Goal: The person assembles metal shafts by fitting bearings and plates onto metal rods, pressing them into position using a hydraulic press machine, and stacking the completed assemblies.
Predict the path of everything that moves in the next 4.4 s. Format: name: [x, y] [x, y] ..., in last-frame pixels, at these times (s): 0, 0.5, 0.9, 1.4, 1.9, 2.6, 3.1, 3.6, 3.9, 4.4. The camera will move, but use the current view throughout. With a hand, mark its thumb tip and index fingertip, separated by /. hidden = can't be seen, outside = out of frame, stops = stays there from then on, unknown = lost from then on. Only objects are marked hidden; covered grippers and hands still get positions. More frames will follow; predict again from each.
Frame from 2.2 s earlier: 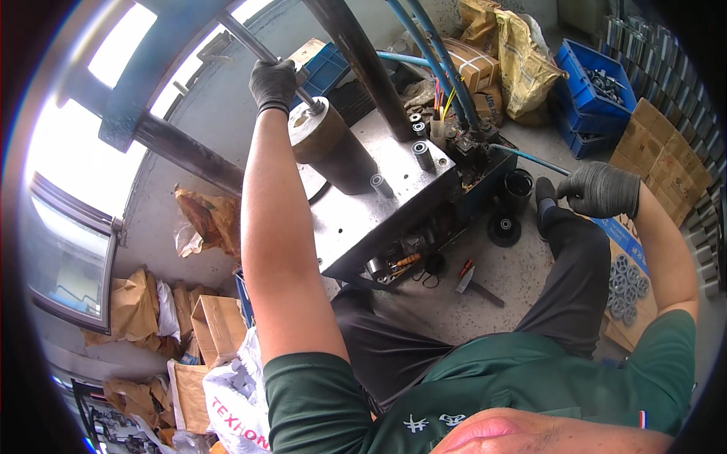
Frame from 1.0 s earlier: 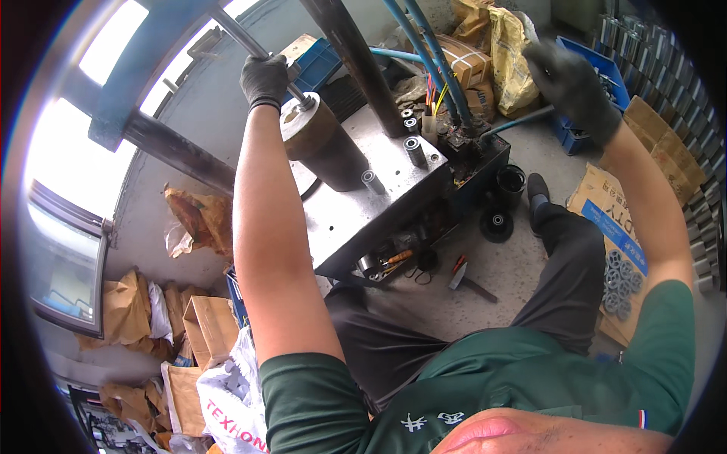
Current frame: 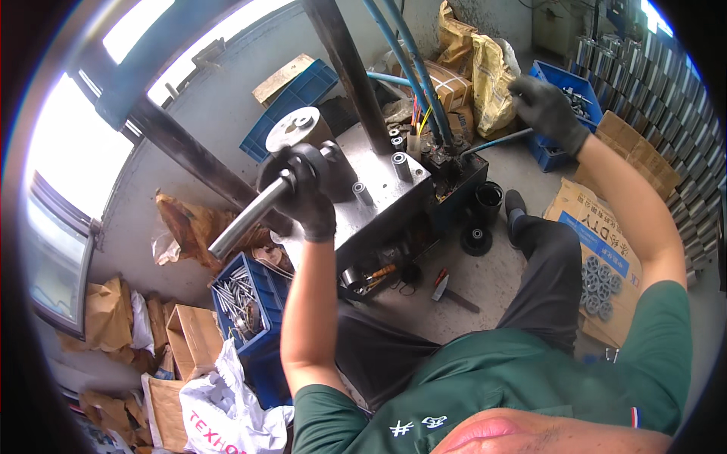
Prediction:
steel shaft assembly with wheel plate: [290, 182] [373, 222] [374, 243] [436, 273] [592, 244] [629, 374] [609, 396] [612, 386] [607, 382] hidden
blue press lever with ball knob: [505, 138] [516, 152] stops
left hand: [295, 161]/[279, 154] [353, 210]/[371, 203] [359, 222]/[379, 227] [433, 242]/[435, 244] [439, 264]/[440, 259] [450, 291]/[452, 288] [447, 291]/[454, 289] [446, 297]/[451, 292] [439, 298]/[447, 290] [472, 277]/[461, 227]
right hand: [515, 96]/[513, 90] [518, 179]/[526, 165] [452, 248]/[445, 242] [448, 251]/[436, 260] [601, 245]/[589, 236] [622, 383]/[630, 362] [600, 422]/[603, 412] [611, 403]/[613, 397] [606, 404]/[609, 397] [586, 269]/[585, 256]

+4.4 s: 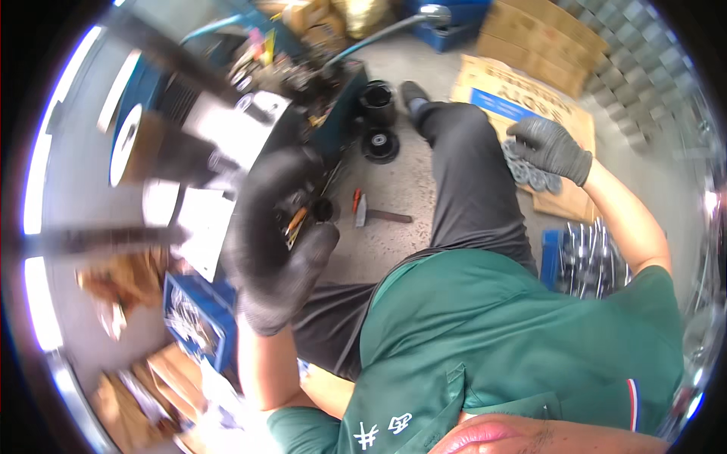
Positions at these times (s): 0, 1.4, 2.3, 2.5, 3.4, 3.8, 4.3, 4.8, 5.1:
steel rod: hidden hidden hidden hidden [213, 208] [286, 159] [285, 157] [281, 158] [400, 83]
small steel bearing: hidden hidden hidden hidden [249, 102] [251, 106] [259, 129] [280, 160] hidden
right hand: [517, 146]/[513, 132] [402, 131]/[400, 125] [403, 136]/[400, 136] [397, 128]/[391, 124] [268, 109]/[254, 98] [260, 106]/[251, 98] [270, 119]/[262, 123] [261, 177]/[268, 188] [390, 93]/[391, 94]

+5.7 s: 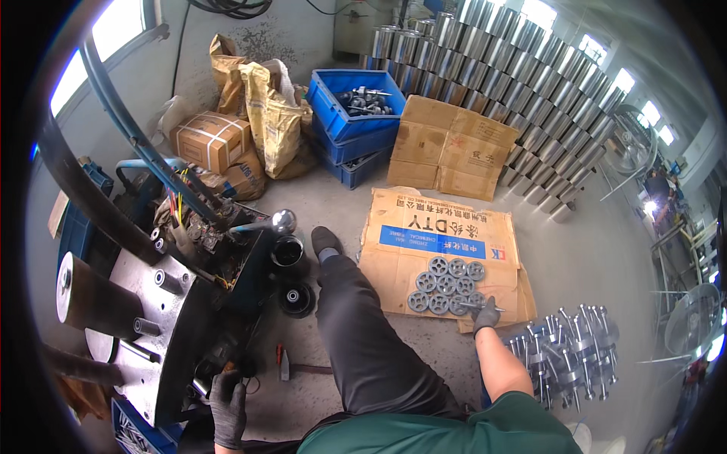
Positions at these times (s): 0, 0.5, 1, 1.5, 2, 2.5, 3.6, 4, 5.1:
steel rod: [483, 308] [482, 296] [486, 299] [456, 332] [455, 333] [463, 329] [448, 316] [445, 300] [204, 364]
round spoked metal plate: hidden hidden hidden hidden hidden [456, 328] [447, 321] [456, 309] [234, 372]
left hand: [241, 388]/[237, 376] [250, 397]/[246, 385] [264, 397]/[261, 384] [259, 403]/[256, 391] [257, 403]/[254, 393] [264, 399]/[260, 389] [263, 399]/[259, 388] [267, 394]/[262, 382] [217, 363]/[221, 356]
right hand: [494, 293]/[485, 300] [480, 285]/[481, 293] [484, 290]/[484, 297] [447, 327]/[450, 327] [444, 332]/[461, 316] [455, 326]/[464, 318] [445, 323]/[445, 311] [457, 313]/[453, 307] [271, 352]/[264, 342]

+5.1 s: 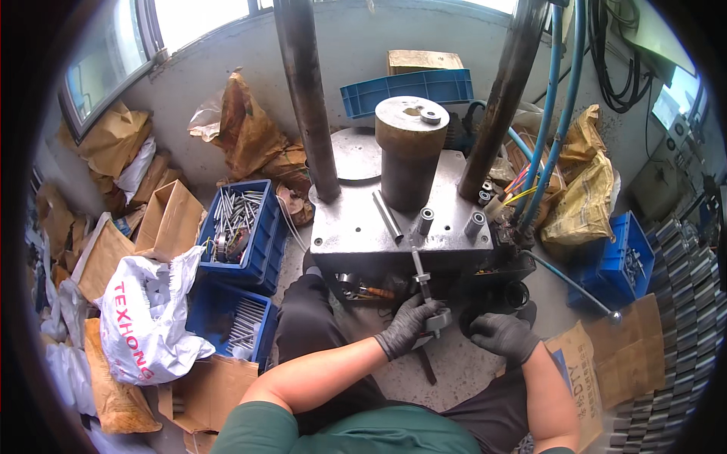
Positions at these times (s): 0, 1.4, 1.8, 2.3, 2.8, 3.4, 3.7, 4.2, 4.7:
blue press lever with ball knob: [574, 284] [574, 284] [574, 284] [574, 284] [574, 284] [564, 278] [555, 293] [556, 298] [556, 300]
steel rod: [425, 289] [355, 136] [358, 36] [398, 49] [410, 54] [418, 49] [414, 49] [417, 49] [422, 48]
small steel bearing: [421, 278] hidden [361, 51] [397, 68] [410, 72] [417, 70] [414, 70] [416, 71] [421, 72]
round spoked metal plate: [437, 320] [401, 184] [374, 104] [399, 105] [413, 103] [419, 102] stops
left hand: [438, 303]/[441, 301] [399, 177]/[397, 162] [376, 77]/[373, 72] [411, 97]/[405, 94] [421, 88]/[411, 84] [429, 75]/[414, 67] [426, 75]/[408, 68] [429, 66]/[412, 76] [433, 79]/[418, 66]
right hand: [475, 341]/[475, 330] [463, 344]/[458, 328] [464, 341]/[459, 321] [463, 339]/[458, 319] [477, 339]/[474, 320] [581, 325]/[576, 304] [559, 347]/[557, 333] [561, 351]/[560, 337] [565, 352]/[560, 345]

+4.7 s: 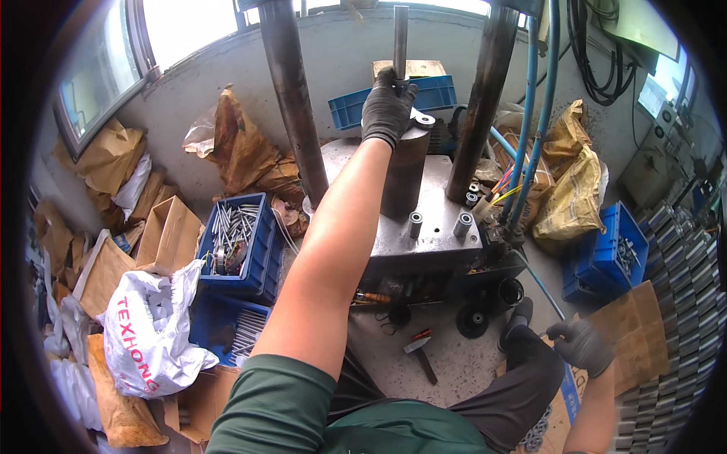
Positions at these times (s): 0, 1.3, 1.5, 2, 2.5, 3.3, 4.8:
blue press lever with ball knob: [545, 292] [546, 295] [545, 288] [562, 233] [549, 290] stops
left hand: [412, 89]/[398, 77] [405, 88]/[395, 76] [406, 88]/[394, 77] [407, 92]/[398, 83] [409, 94]/[398, 83] [413, 93]/[400, 86] [400, 90]/[403, 91]
right hand: [558, 342]/[552, 335] [554, 344]/[552, 338] [559, 335]/[555, 325] [608, 185]/[609, 179] [561, 340]/[555, 323] [556, 338]/[559, 335] [564, 333]/[561, 322]

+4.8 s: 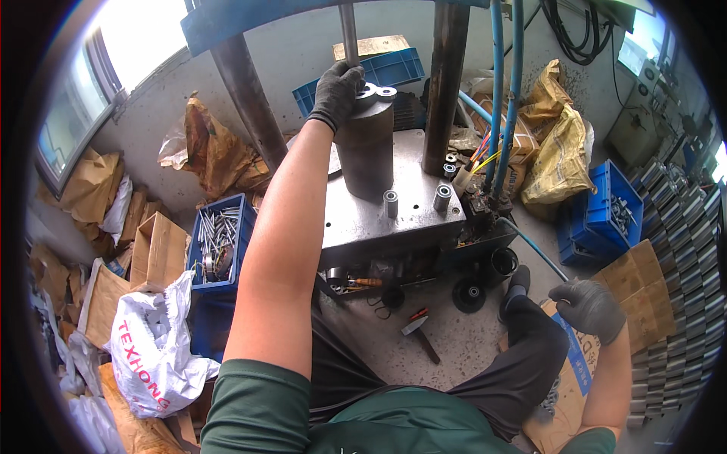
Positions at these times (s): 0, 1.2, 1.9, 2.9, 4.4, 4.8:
blue press lever with ball knob: [545, 257] [557, 188] [559, 189] [564, 245] stops
steel rod: [351, 48] [352, 52] [353, 52] [361, 48] [296, 79] [306, 66]
round spoked metal plate: [361, 91] [359, 90] [360, 90] [367, 88] [343, 76] [350, 72]
left hand: [360, 68]/[364, 69] [344, 70]/[347, 61] [336, 68]/[338, 62] [376, 78]/[364, 71] [335, 64]/[312, 62] [341, 62]/[330, 62]
right hand: [563, 303]/[559, 291] [583, 125]/[584, 115] [585, 130]/[588, 109] [460, 242]/[451, 223] [377, 97]/[381, 88] [374, 94]/[384, 75]

